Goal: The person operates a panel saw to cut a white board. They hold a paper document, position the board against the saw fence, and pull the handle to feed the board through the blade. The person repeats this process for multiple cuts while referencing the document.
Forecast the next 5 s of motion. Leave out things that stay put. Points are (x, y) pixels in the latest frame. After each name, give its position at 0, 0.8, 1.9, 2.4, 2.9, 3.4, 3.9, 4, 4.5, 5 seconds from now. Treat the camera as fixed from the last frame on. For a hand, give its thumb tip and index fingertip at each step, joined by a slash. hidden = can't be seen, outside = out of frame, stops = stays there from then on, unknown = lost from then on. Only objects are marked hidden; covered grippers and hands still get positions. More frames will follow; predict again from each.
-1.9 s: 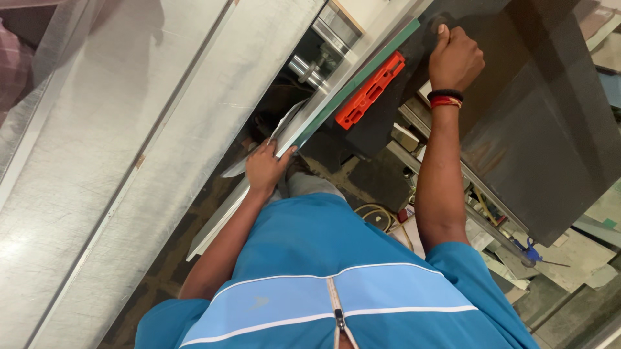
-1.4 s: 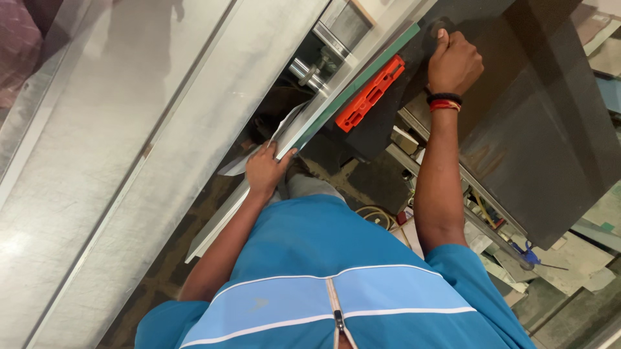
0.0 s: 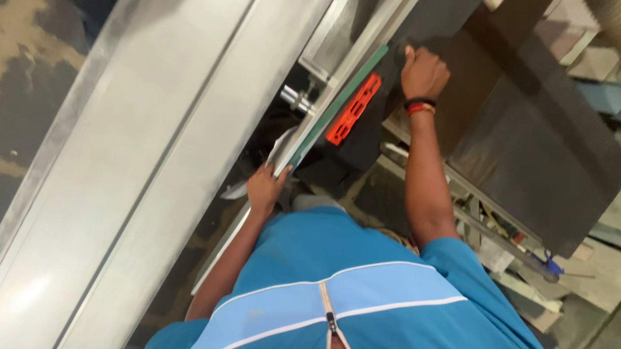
white paper sheet with labels: hidden (265, 178) (264, 176) (240, 126) (342, 182) (345, 171) (347, 189) (347, 175) (304, 105) (306, 101)
aluminium rip fence with green strip and handle: (325, 114) (330, 116) (330, 116) (331, 113) (332, 110) (333, 105) (338, 109) (335, 109) (374, 40) (374, 40)
small printed sticker label: hidden hidden hidden hidden hidden hidden hidden hidden (287, 136) (276, 146)
left hand: (290, 167)/(273, 171) (294, 182)/(272, 181) (290, 193)/(276, 182) (261, 198)/(244, 179) (307, 185)/(317, 178) (300, 194)/(310, 176) (295, 214)/(302, 202) (300, 197)/(310, 179) (282, 151)/(283, 133) (284, 150)/(236, 116)
right hand: (409, 47)/(416, 60) (412, 55)/(418, 66) (414, 63)/(408, 74) unknown

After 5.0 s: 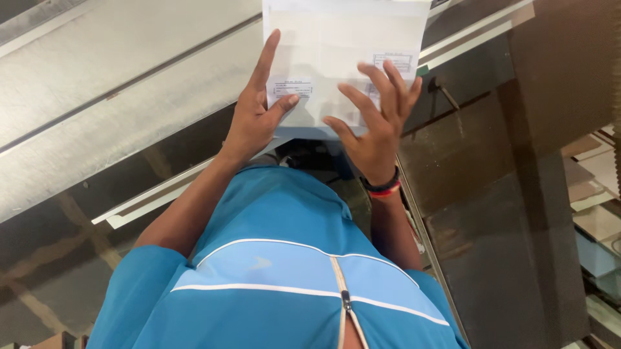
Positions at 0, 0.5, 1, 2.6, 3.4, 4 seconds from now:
white paper sheet with labels: (340, 66) (348, 101) (317, 119) (219, 144) (216, 140) (216, 138)
narrow white board: (316, 7) (316, 7) (316, 7) (316, 7) outside outside
small printed sticker label: (293, 89) (332, 113) (327, 138) hidden outside hidden
left hand: (298, 100)/(276, 39) (312, 124)/(293, 63) (298, 149)/(295, 85) (192, 173)/(188, 155) (191, 169)/(186, 150) (190, 167)/(184, 148)
right hand: (322, 119)/(342, 89) (306, 124)/(313, 96) (316, 138)/(310, 121) unknown

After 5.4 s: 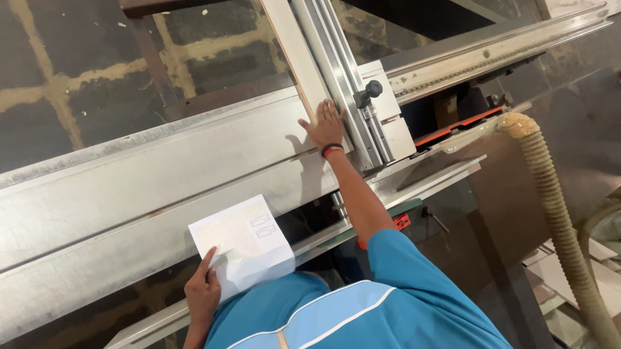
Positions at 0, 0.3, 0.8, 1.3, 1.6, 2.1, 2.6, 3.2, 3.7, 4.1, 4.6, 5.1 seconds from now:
narrow white board: (299, 58) (292, 53) (302, 82) (302, 82) (302, 82) (302, 82) (302, 82) hidden hidden hidden hidden hidden
left hand: (212, 270)/(213, 248) (215, 269)/(216, 247) (205, 263)/(203, 239) (207, 258)/(206, 232) (203, 263)/(205, 242) (199, 260)/(201, 242) (199, 256)/(201, 244) stops
right hand: (296, 117)/(322, 98) (299, 118)/(327, 102) (314, 161)/(311, 158) (310, 204)/(317, 204) (311, 204)/(318, 207) (312, 202)/(320, 205) stops

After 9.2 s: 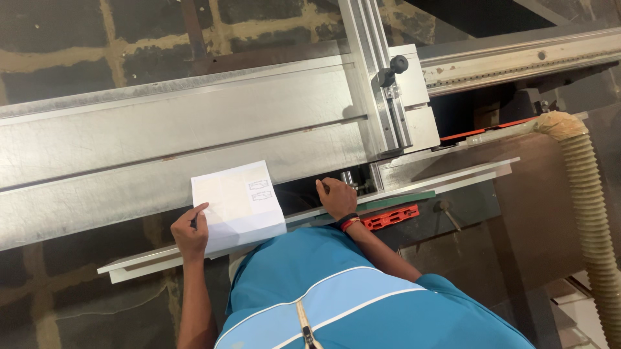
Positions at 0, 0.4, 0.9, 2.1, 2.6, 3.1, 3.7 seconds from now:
white paper sheet with labels: (238, 206) (238, 205) (239, 202) (223, 183) (218, 181) (198, 162) (226, 167)
left hand: (200, 214)/(205, 203) (201, 213)/(205, 203) (202, 209)/(206, 199) (197, 196)/(192, 186) (188, 197)/(179, 187) (176, 195)/(154, 179) (201, 190)/(185, 174)
right hand: (317, 181)/(323, 189) (318, 180)/(324, 188) (318, 178)/(325, 184) (321, 171)/(328, 176) (292, 173)/(289, 171) (268, 172)/(254, 153) (284, 167)/(277, 168)

